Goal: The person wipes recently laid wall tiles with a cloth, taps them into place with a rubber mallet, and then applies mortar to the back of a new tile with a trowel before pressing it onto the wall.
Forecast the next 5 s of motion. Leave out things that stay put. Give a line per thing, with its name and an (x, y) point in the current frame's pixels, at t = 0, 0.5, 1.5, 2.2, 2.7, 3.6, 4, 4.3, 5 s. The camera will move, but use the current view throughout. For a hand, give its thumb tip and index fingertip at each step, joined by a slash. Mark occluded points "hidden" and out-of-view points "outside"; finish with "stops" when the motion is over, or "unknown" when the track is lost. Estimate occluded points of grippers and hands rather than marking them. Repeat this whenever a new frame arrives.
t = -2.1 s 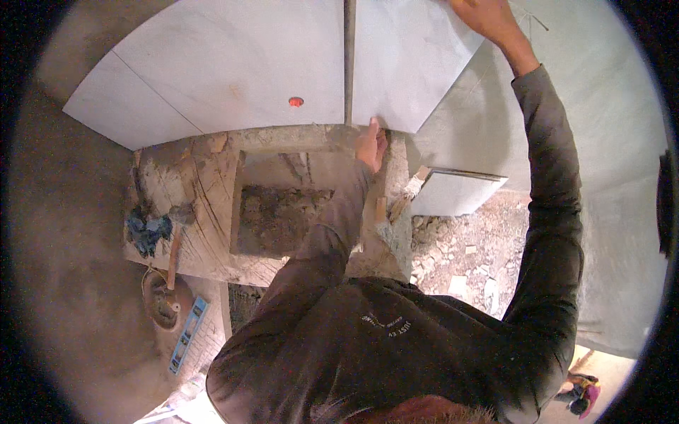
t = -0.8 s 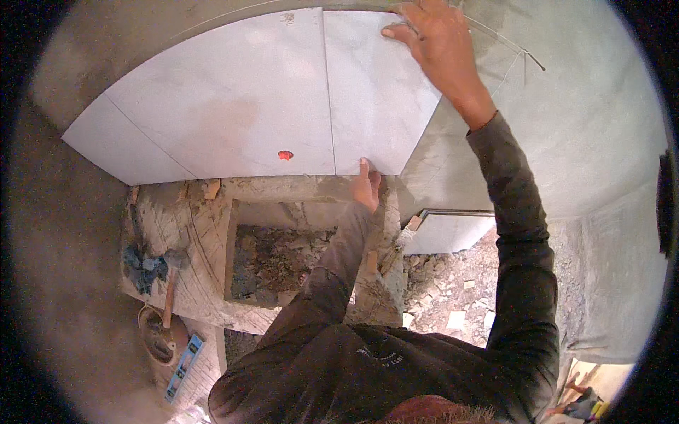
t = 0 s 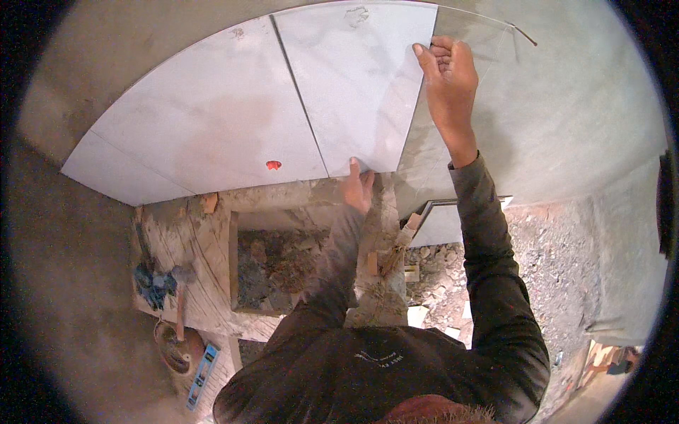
rectangular tile with white face and brown back: (358, 90) (340, 88) (339, 101) (340, 126) (352, 283) (332, 288) (251, 319) (231, 315) (216, 320)
left hand: (350, 162)/(355, 162) (345, 164)/(350, 163) (339, 159)/(352, 161) (317, 232)/(348, 213) (305, 358)/(317, 327) (309, 355)/(305, 339) (255, 375)/(252, 364) (226, 366)/(227, 356) (226, 369)/(233, 360)
right hand: (415, 49)/(430, 45) (412, 46)/(427, 43) (414, 40)/(431, 41) (408, 136)/(414, 119) (381, 320)/(369, 313) (362, 274)/(360, 252) (268, 310)/(264, 288) (250, 299)/(254, 294) (188, 349)/(184, 338)

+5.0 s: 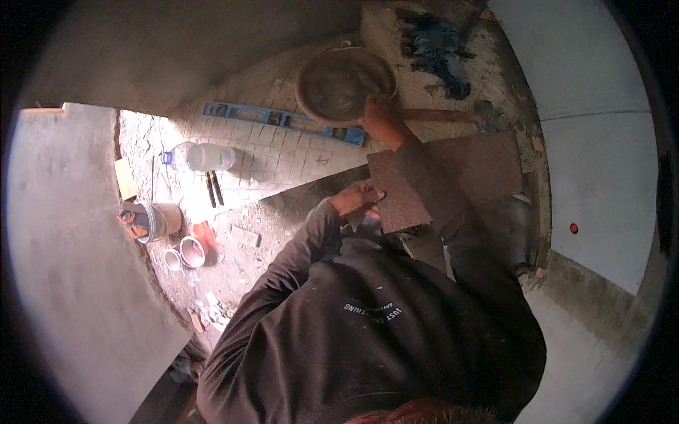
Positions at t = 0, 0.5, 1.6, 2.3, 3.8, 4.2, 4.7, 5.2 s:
rectangular tile with white face and brown back: (454, 175) (451, 176) (451, 176) (451, 176) (442, 170) stops
steel trowel with wooden handle: (368, 104) (396, 80) (354, 124) (482, 223) (530, 197) (520, 195) (535, 200) (504, 206)
left hand: (384, 192)/(389, 189) (316, 131)/(321, 128) (318, 150)/(321, 155) (419, 108)/(418, 98) (364, 182)/(369, 173) stops
right hand: (361, 111)/(371, 99) (409, 105)/(412, 85) (352, 134)/(361, 128) (475, 232)/(474, 224) (532, 201)/(523, 202) (515, 208)/(521, 195) (541, 203)/(531, 205) (507, 208)/(496, 210)

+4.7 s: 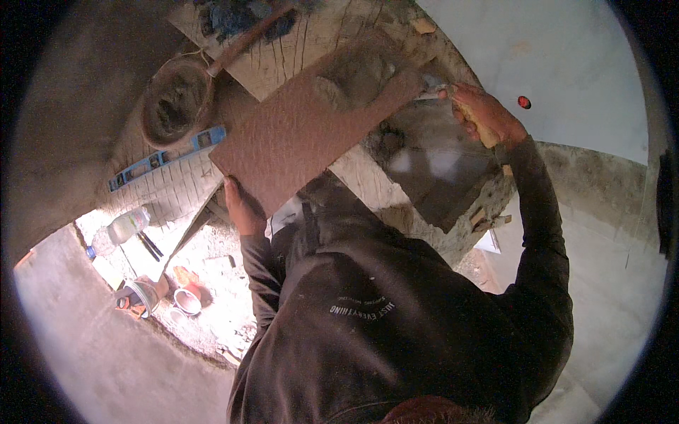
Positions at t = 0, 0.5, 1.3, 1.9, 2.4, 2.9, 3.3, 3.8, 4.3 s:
rectangular tile with white face and brown back: (315, 120) (318, 119) (313, 124) (294, 136) (303, 125) (304, 127) (308, 122) (304, 127) (297, 128)
steel trowel with wooden handle: (437, 92) (388, 120) (426, 95) (300, 86) (200, 71) (210, 83) (200, 86) (209, 94) (212, 84)
left hand: (228, 181)/(238, 164) (227, 178)/(237, 162) (231, 180)/(244, 166) (248, 188)/(259, 179) (265, 198)/(271, 183) (268, 199)/(274, 186) (271, 197)/(278, 189) (267, 199)/(276, 193) (264, 198)/(272, 189)
right hand: (450, 92)/(441, 101) (397, 121)/(390, 130) (427, 109)/(431, 93) (315, 99)/(314, 72) (210, 66)/(205, 61) (213, 81)/(214, 74) (208, 87)/(203, 79) (210, 94)/(204, 82) (213, 93)/(216, 69)

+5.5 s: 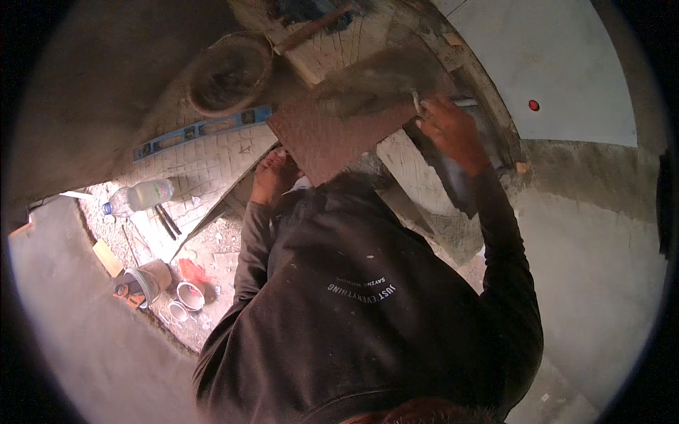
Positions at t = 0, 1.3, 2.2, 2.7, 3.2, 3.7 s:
steel trowel with wooden handle: (417, 103) (402, 139) (372, 154) (387, 135) (374, 175) (387, 171)
left hand: (282, 152)/(293, 151) (246, 165)/(253, 161) (261, 128)/(277, 131) (256, 120)/(279, 127) (270, 134)/(293, 146) (265, 131)/(291, 146)
right hand: (422, 121)/(424, 102) (394, 154)/(405, 137) (371, 172)/(379, 156) (382, 149)/(392, 135) (380, 179)/(378, 187) (380, 194)/(390, 178)

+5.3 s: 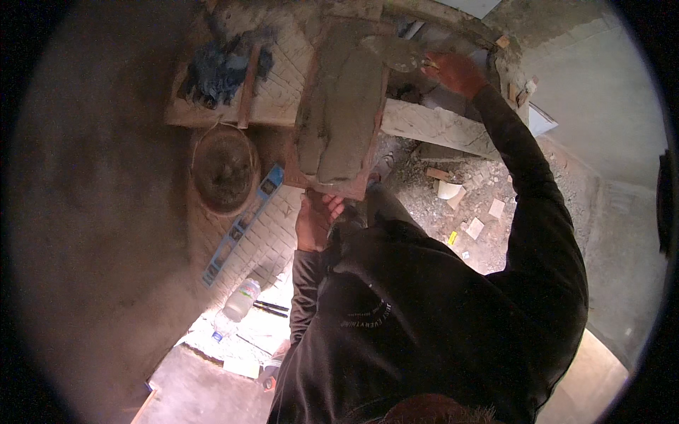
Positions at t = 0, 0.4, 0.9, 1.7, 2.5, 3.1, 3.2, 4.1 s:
rectangular tile with white face and brown back: (343, 104) (345, 99) (346, 98) (348, 104) (329, 114) (333, 129) (326, 129) (341, 137)
steel trowel with wooden handle: (424, 61) (413, 65) (459, 80) (383, 116) (450, 171) (269, 132) (253, 135) (248, 173)
left hand: (301, 195)/(326, 189) (309, 194)/(329, 187) (311, 194)/(334, 183) (298, 187)/(316, 164) (297, 186)/(320, 164) (304, 192)/(330, 175) (305, 195)/(328, 179) (316, 193)/(334, 183)
right hand: (424, 70)/(425, 54) (412, 76)/(414, 60) (460, 87)/(460, 73) (386, 135)/(389, 113) (445, 189)/(448, 171) (276, 140)/(272, 123) (260, 139)/(260, 127) (243, 176)/(253, 172)

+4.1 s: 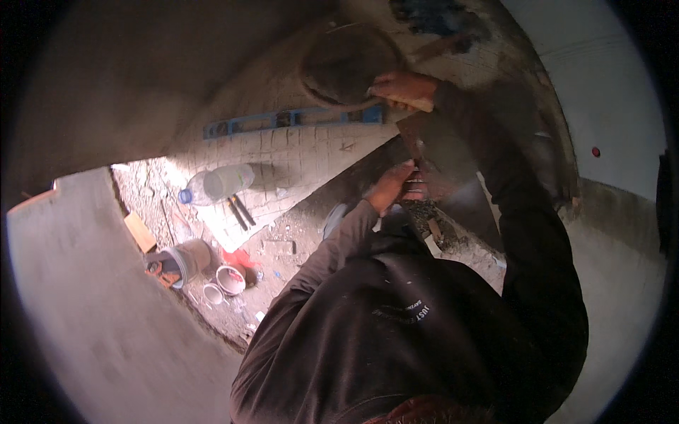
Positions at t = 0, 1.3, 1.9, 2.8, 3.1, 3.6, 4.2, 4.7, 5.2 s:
rectangular tile with white face and brown back: (462, 146) (477, 129) (484, 124) (485, 125) (485, 126) (486, 130) (478, 134) stops
steel trowel with wooden handle: (371, 91) (537, 137) (547, 129) (555, 116) (548, 134) (518, 146) (490, 162) (473, 160) (491, 176)
left hand: (408, 162)/(418, 167) (396, 146)/(400, 141) (386, 139)/(396, 137) (377, 149)/(386, 147) (389, 146)/(396, 144) (383, 142)/(398, 143) (357, 154)/(374, 155) (342, 157)/(360, 157) (357, 152)/(371, 155)
right hand: (370, 89)/(372, 94) (534, 155)/(538, 143) (542, 136)/(543, 139) (557, 117)/(556, 130) (555, 135)/(549, 142) (526, 144)/(517, 154) (502, 160)/(495, 169) (478, 167)/(475, 161) (495, 185)/(496, 184)

